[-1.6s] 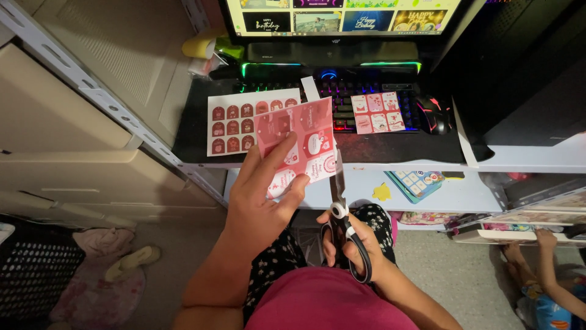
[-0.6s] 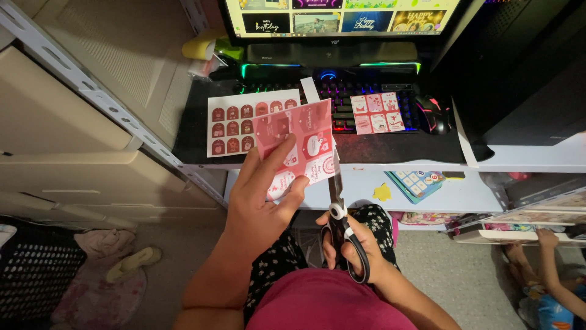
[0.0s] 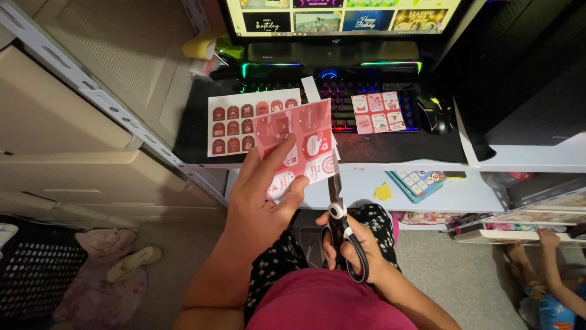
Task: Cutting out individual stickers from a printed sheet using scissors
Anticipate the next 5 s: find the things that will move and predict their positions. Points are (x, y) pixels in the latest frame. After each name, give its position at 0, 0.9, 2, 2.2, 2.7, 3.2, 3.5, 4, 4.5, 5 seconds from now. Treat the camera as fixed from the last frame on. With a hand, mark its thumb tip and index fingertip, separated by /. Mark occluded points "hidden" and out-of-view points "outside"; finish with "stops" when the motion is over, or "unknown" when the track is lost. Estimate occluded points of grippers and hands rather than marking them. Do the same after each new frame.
pink Valentine sticker sheet: (296, 147) (299, 150) (307, 155) (314, 159) (311, 158) (311, 163) stops
left hand: (303, 179)/(292, 142) (305, 183)/(296, 146) (307, 184)/(299, 147) (314, 188)/(305, 152) (313, 186)/(305, 149) (304, 186)/(302, 150) (306, 187)/(305, 151) stops

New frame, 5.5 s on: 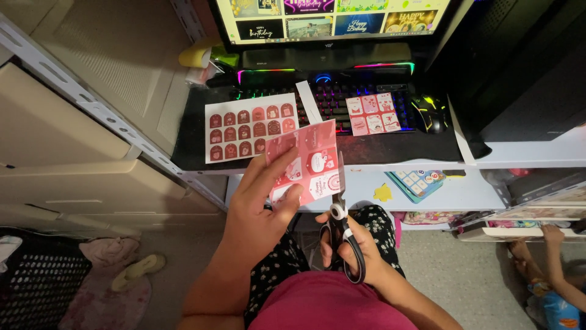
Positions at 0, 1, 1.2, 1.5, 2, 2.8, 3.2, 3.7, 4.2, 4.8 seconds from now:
pink Valentine sticker sheet: (304, 163) (305, 163) (305, 163) (305, 163) (309, 169) (308, 168) (311, 173) (310, 174) (315, 179) (320, 184)
black and white scissors: (337, 212) (336, 211) (336, 211) (335, 211) (338, 211) (337, 209) (339, 210) (339, 211) (345, 214) (346, 220)
left hand: (297, 187)/(296, 154) (299, 187)/(298, 153) (299, 186)/(297, 154) (298, 187)/(297, 154) (303, 194)/(302, 158) (303, 192)/(302, 157) (303, 195)/(303, 160) (303, 196)/(300, 161) (305, 198)/(305, 160) (309, 203)/(311, 165)

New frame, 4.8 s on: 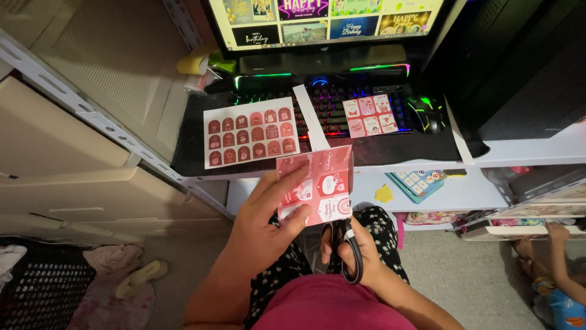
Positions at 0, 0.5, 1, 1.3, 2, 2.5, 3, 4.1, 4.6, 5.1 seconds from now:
pink Valentine sticker sheet: (315, 187) (314, 185) (317, 189) (316, 187) (325, 170) (299, 161) (296, 146) (301, 148) stops
black and white scissors: (343, 223) (341, 221) (343, 225) (344, 223) (392, 155) (360, 173) (341, 215) stops
left hand: (305, 207)/(306, 169) (305, 206)/(305, 167) (308, 209)/(310, 172) (307, 207)/(307, 168) (314, 192)/(293, 127) (319, 183)/(313, 195) (311, 170)/(313, 173) (319, 171)/(314, 170) stops
right hand: (343, 249)/(322, 217) (341, 248)/(322, 212) (343, 246)/(323, 216) (340, 242)/(324, 215) (344, 186)/(365, 162) (334, 212)/(337, 187) (341, 255)/(320, 217) (343, 249)/(320, 217) stops

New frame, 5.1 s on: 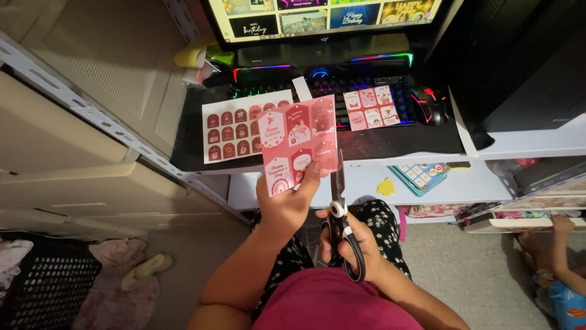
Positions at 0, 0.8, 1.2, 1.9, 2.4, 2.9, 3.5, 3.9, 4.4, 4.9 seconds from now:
pink Valentine sticker sheet: (299, 144) (299, 144) (299, 145) (298, 145) (302, 149) (307, 151) (304, 155) (309, 165) stops
left hand: (317, 169)/(310, 169) (318, 168)/(310, 170) (319, 170)/(312, 170) (317, 170)/(315, 169) (315, 173)/(324, 172) (323, 177)/(328, 173) (304, 186)/(282, 142) (308, 193)/(305, 160) stops

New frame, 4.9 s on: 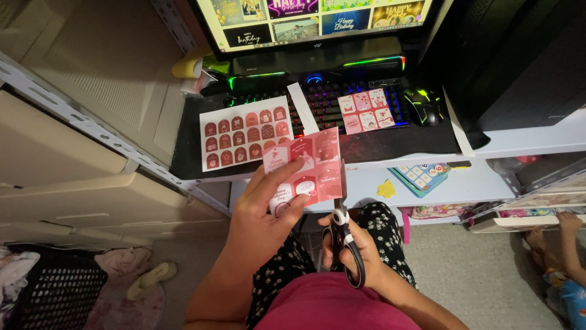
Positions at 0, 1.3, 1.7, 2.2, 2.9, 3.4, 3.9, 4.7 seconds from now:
pink Valentine sticker sheet: (304, 171) (308, 174) (312, 180) (313, 180) (315, 184) (317, 185) (314, 156) (315, 179)
black and white scissors: (340, 216) (341, 213) (343, 214) (343, 215) (343, 218) (345, 219) (363, 187) (396, 137)
left hand: (302, 198)/(300, 165) (305, 202)/(305, 167) (310, 206)/(310, 172) (310, 207)/(311, 173) (314, 210)/(314, 176) (314, 211)/(316, 177) (311, 193)/(308, 153) (299, 185)/(282, 139)
right hand: (344, 254)/(320, 222) (342, 251)/(322, 221) (343, 249)/(323, 219) (344, 249)/(324, 219) (344, 246)/(324, 213) (343, 242)/(326, 209) (348, 224)/(342, 190) (343, 180)/(365, 148)

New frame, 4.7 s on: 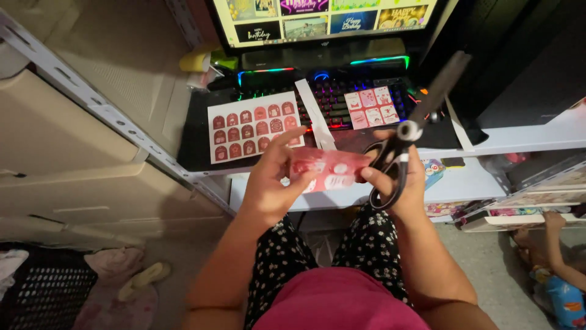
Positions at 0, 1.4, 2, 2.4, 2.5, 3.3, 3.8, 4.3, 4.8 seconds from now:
pink Valentine sticker sheet: (330, 171) (296, 136) stops
black and white scissors: (408, 131) (343, 204) (338, 204) (337, 204) (336, 203) (332, 203) stops
left hand: (314, 176)/(299, 131) (310, 154)/(308, 159) (311, 156)/(301, 144) (312, 157)/(306, 151) (312, 157)/(307, 152) (308, 156)/(305, 155) (309, 156)/(305, 157) (309, 155)/(305, 151) (308, 155)/(306, 156)
right hand: (356, 172)/(377, 142) (346, 242)/(324, 208) (339, 240)/(320, 209) (338, 239)/(319, 209) stops

